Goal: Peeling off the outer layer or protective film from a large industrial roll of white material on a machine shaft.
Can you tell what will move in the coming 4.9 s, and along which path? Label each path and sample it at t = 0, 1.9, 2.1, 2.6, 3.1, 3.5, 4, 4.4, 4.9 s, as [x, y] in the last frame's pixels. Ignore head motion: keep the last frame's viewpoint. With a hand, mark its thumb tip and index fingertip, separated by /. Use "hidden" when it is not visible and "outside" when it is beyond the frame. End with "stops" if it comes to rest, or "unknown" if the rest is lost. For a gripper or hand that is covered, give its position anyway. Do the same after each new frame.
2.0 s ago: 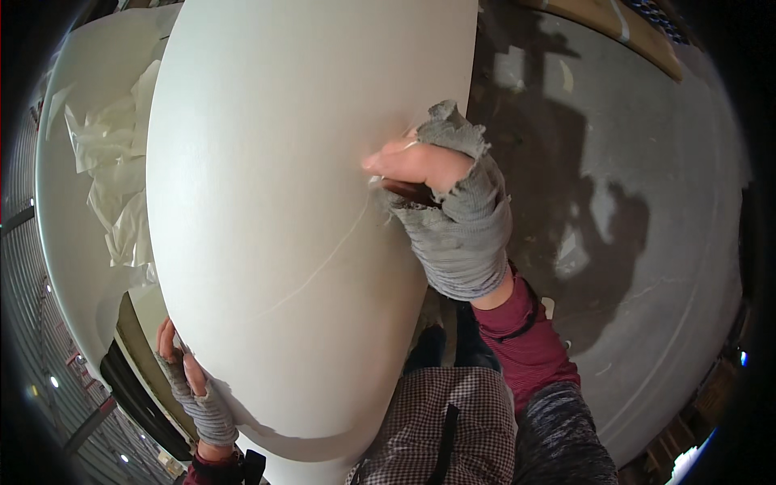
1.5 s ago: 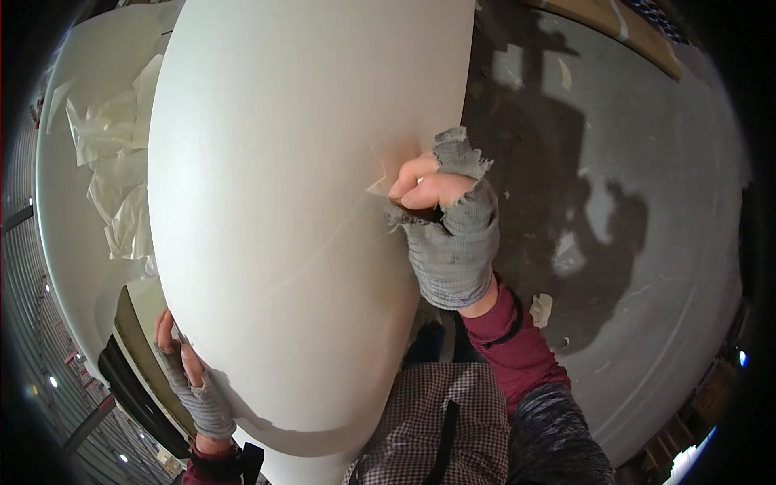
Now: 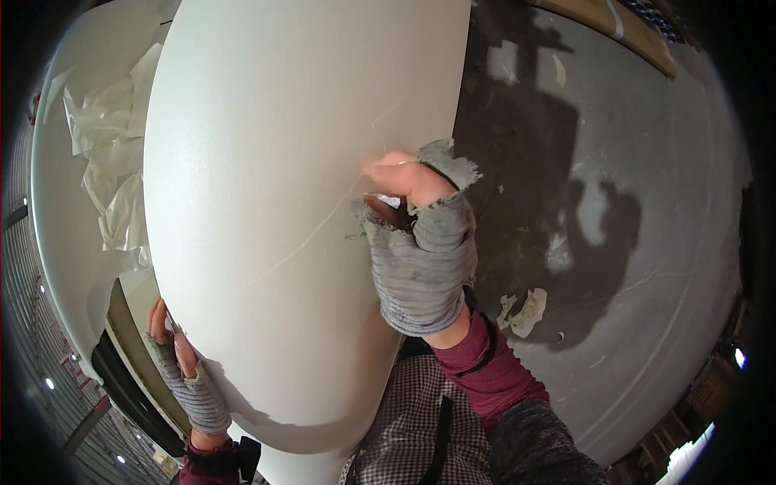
small torn strip of white film: hidden [359, 197] [359, 202] [368, 217] [354, 219] [350, 236] [330, 267] [316, 290] [266, 340]
left hand: [178, 338]/[165, 301] [177, 337]/[165, 302] [178, 334]/[166, 299] [178, 335]/[166, 299] [181, 336]/[167, 299] [183, 329]/[169, 295] [187, 320]/[171, 290] [194, 314]/[177, 292] [247, 334]/[233, 314]
right hand: [370, 205]/[369, 171] [368, 210]/[393, 210] [371, 218]/[395, 220] [391, 253]/[435, 223] [371, 231]/[372, 214] [364, 264]/[365, 254] [351, 305]/[348, 299] [328, 336]/[328, 327] [304, 390]/[298, 382]

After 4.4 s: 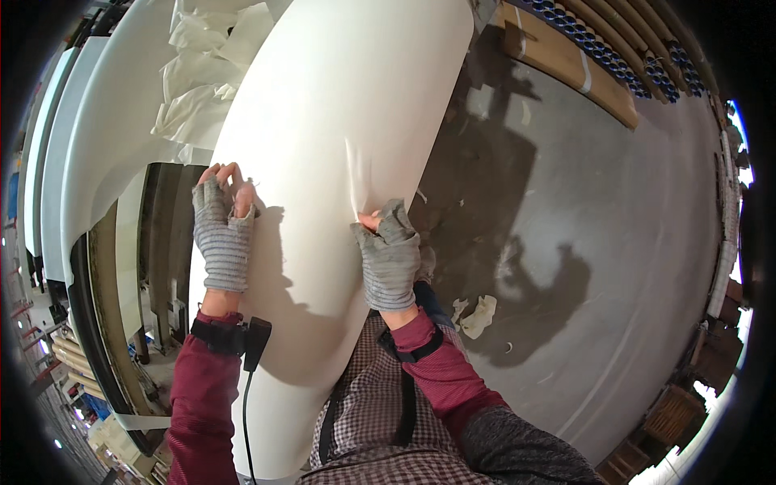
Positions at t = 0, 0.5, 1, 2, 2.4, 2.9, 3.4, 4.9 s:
small torn strip of white film: [358, 184] [304, 221] [342, 295] [449, 272] [432, 276] [414, 228] [451, 216] hidden
left hand: [245, 188]/[234, 169] [299, 203]/[284, 192] [342, 308]/[351, 287] [256, 241]/[246, 208] [250, 241]/[243, 206] [249, 243]/[240, 207] [242, 240]/[236, 209] [241, 245]/[238, 209]
right hand: [352, 230]/[359, 214] [308, 297]/[307, 283] [349, 298]/[349, 279] [430, 235]/[441, 230] [419, 238]/[429, 235] [435, 218]/[427, 205] [471, 219]/[475, 223] [349, 173]/[355, 133]

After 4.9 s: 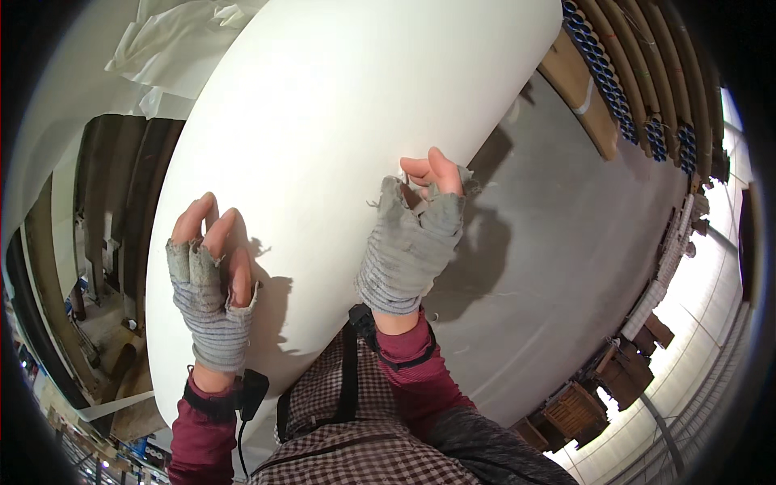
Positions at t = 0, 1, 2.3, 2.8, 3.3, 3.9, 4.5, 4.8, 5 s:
wide torn sheet of translucent white film: hidden hidden hidden hidden hidden hidden [396, 163] [382, 159] [373, 161]
right hand: [386, 187]/[421, 152] [382, 188]/[404, 170] [407, 171]/[422, 164] [403, 163]/[418, 159] [415, 158]/[423, 164] [405, 176]/[429, 174] [404, 187]/[422, 188] [399, 194]/[412, 200] [391, 204]/[404, 214]

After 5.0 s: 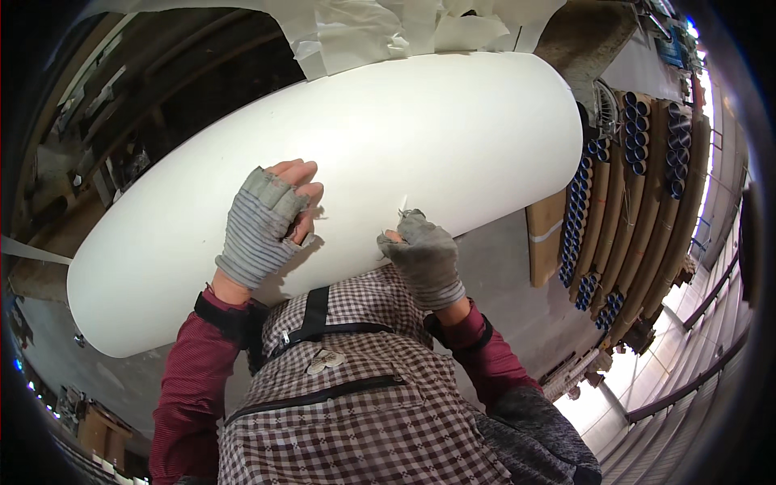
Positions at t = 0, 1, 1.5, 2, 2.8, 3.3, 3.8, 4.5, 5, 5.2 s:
wide torn sheet of translucent white film: [403, 204] [369, 197] [347, 177] [316, 137] [279, 65] [289, 36] [304, 4] [308, 1] outside outside
left hand: [304, 211]/[315, 188] [303, 217]/[323, 194] [311, 218]/[312, 193] [318, 152]/[297, 131] [248, 35]/[222, 9] [264, 3]/outside outside outside outside outside
right hand: [395, 234]/[401, 244] [330, 244]/[335, 234] [299, 225]/[294, 199] [268, 160]/[267, 129] [191, 11]/[187, 12] outside outside outside outside outside

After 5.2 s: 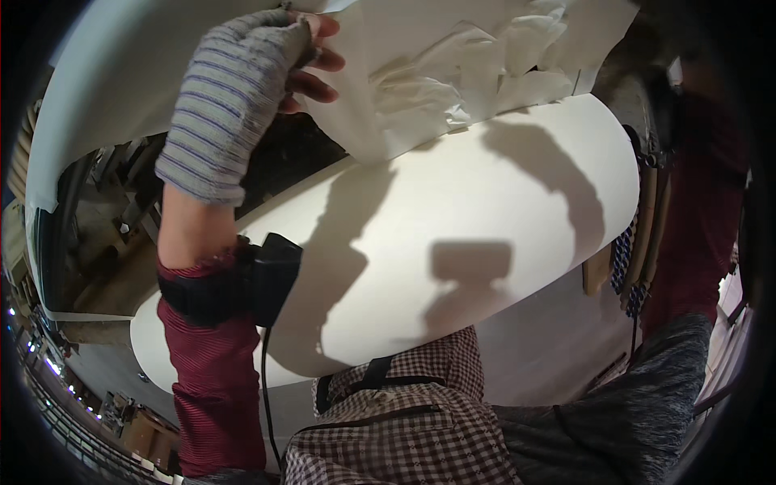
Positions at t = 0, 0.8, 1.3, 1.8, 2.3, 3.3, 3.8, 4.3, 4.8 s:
wide torn sheet of translucent white film: [354, 91] [373, 78] stops
long torn strip of translucent white film: hidden hidden hidden hidden hidden [537, 275] [534, 276] [539, 273] [505, 278]
left hand: [336, 12]/[349, 27] [371, 288]/[364, 248] [353, 267]/[348, 226] [333, 265]/[319, 210] [318, 263]/[302, 209] [302, 262]/[281, 204] [304, 265]/[291, 212] [312, 268]/[298, 213] [328, 272]/[303, 211]
right hand: outside [581, 273]/[596, 259] [489, 292]/[520, 289] [498, 294]/[516, 294] [533, 278]/[545, 276] [533, 279]/[540, 278] [532, 277]/[535, 285] [533, 275]/[539, 281] [494, 285]/[509, 289]

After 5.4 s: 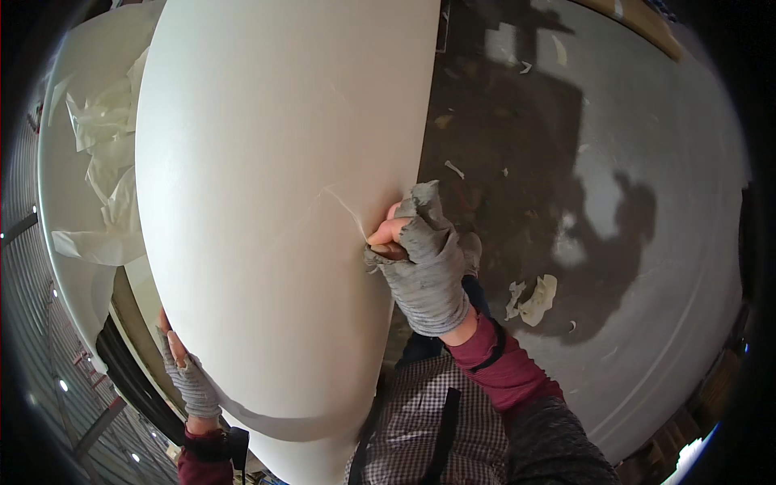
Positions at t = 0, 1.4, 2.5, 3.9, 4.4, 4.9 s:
long torn strip of translucent white film: [352, 212] [327, 242] [302, 289] [282, 292] [256, 327] [243, 341]
left hand: [166, 336]/[167, 304] [173, 326]/[170, 296] [251, 350]/[253, 334] [290, 333]/[274, 336] [271, 372]/[258, 375] [258, 389]/[252, 390]
right hand: [373, 252]/[379, 245] [356, 277]/[352, 268] [330, 355]/[328, 346] [388, 364]/[388, 347] [373, 360]/[372, 351] [356, 366]/[350, 356]

